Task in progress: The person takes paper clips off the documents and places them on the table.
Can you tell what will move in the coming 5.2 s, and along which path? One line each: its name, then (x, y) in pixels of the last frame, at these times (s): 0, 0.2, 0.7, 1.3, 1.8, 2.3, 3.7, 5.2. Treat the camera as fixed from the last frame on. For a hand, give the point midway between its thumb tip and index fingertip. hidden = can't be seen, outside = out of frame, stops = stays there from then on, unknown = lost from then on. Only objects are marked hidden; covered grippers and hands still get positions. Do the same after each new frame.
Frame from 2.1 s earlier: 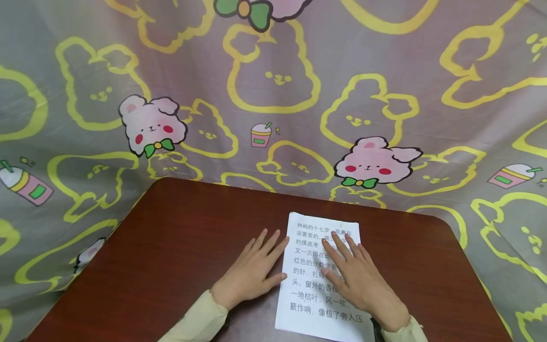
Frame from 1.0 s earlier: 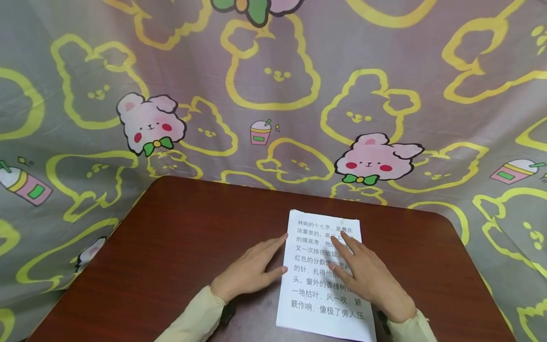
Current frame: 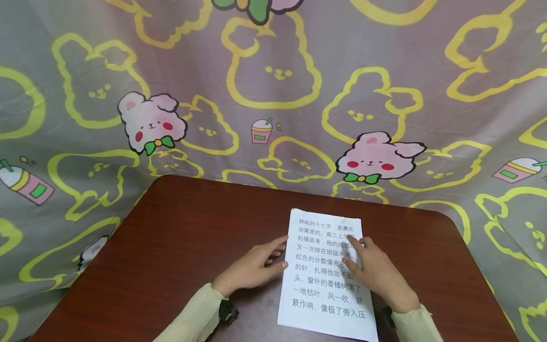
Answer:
stack of printed white documents: (327, 271) (327, 271) (327, 271) (322, 271) (320, 272) (320, 270) (310, 269) (308, 270)
yellow paper clip: (343, 219) (343, 219) (343, 219) (340, 221) (338, 221) (331, 211) (333, 209) (341, 215)
pale pink paper clip: hidden hidden hidden hidden (300, 215) (294, 214) (284, 206) (287, 206)
left hand: (289, 250) (288, 250) (287, 249) (284, 247) (284, 246) (280, 242) (275, 240) (279, 237)
right hand: (346, 250) (349, 249) (356, 246) (349, 244) (352, 242) (351, 236) (344, 248) (345, 240)

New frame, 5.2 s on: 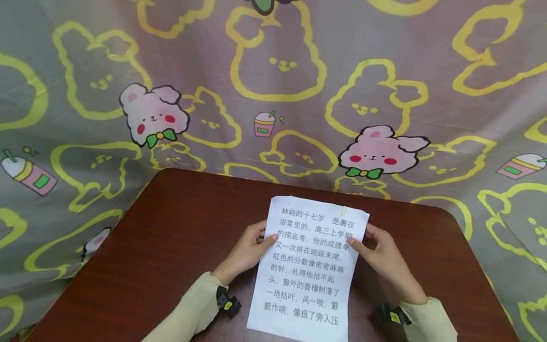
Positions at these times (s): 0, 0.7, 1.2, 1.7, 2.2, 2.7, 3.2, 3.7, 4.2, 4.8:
yellow paper clip: (344, 210) (346, 211) (345, 210) (347, 210) (347, 211) (348, 210) (348, 210) (351, 209) (360, 206) (369, 204)
right hand: (347, 235) (345, 215) (343, 213) (344, 214) (344, 214) (345, 214) (343, 212) (347, 211) (358, 205) (368, 202)

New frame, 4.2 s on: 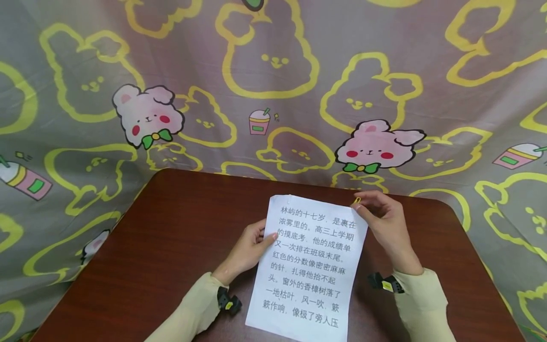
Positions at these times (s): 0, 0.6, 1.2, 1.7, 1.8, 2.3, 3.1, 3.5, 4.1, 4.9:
yellow paper clip: (356, 201) (366, 199) (373, 201) (379, 206) (380, 207) (383, 217) (383, 230) (382, 236) (382, 244) (383, 248)
right hand: (355, 201) (365, 198) (371, 200) (376, 205) (377, 207) (381, 217) (383, 231) (381, 238) (383, 244) (383, 245)

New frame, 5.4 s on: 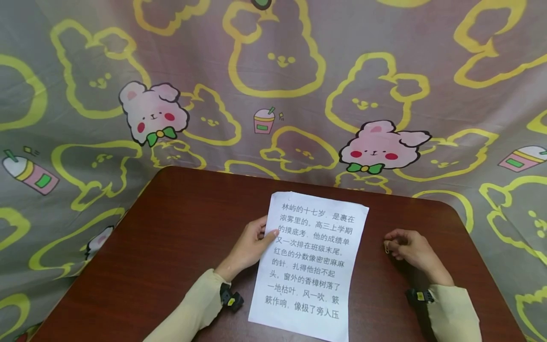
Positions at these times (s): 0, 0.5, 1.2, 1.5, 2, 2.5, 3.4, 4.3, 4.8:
pale pink paper clip: (290, 196) (290, 196) (291, 197) (292, 197) (293, 198) (294, 199) (295, 200) (300, 204) (302, 206)
left hand: (281, 226) (281, 226) (281, 227) (282, 227) (283, 229) (283, 229) (284, 230) (288, 233) (291, 235)
right hand: (385, 243) (378, 224) (366, 209) (358, 204) (341, 196) (323, 193) (305, 195) (299, 206) (298, 209)

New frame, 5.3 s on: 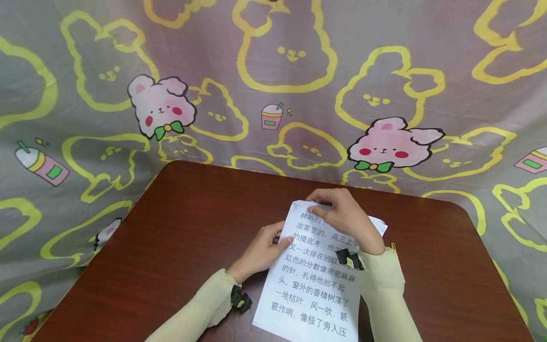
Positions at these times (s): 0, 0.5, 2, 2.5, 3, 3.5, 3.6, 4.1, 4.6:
stack of printed white documents: (320, 268) (320, 269) (314, 263) (310, 259) (304, 250) (295, 245) (294, 244) (291, 246) (289, 249)
pale pink paper clip: (310, 203) (314, 202) (333, 192) (339, 193) (353, 201) (357, 210) (358, 211) (365, 221) (365, 229)
left hand: (297, 233) (298, 234) (291, 230) (287, 225) (278, 217) (269, 213) (268, 213) (266, 216) (266, 218)
right hand: (306, 208) (309, 206) (329, 194) (334, 193) (349, 200) (354, 212) (355, 214) (363, 222) (363, 229)

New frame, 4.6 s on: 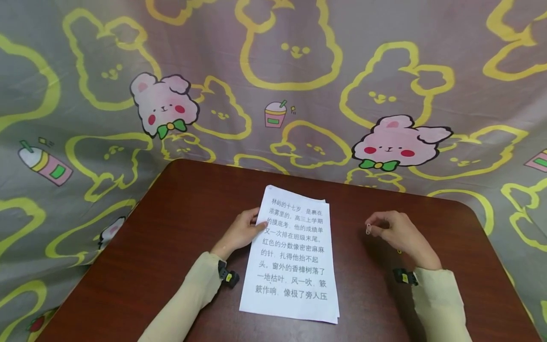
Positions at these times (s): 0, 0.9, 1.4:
pale pink paper clip: (369, 229) (370, 241) (369, 242)
left hand: (269, 218) (258, 218) (255, 216)

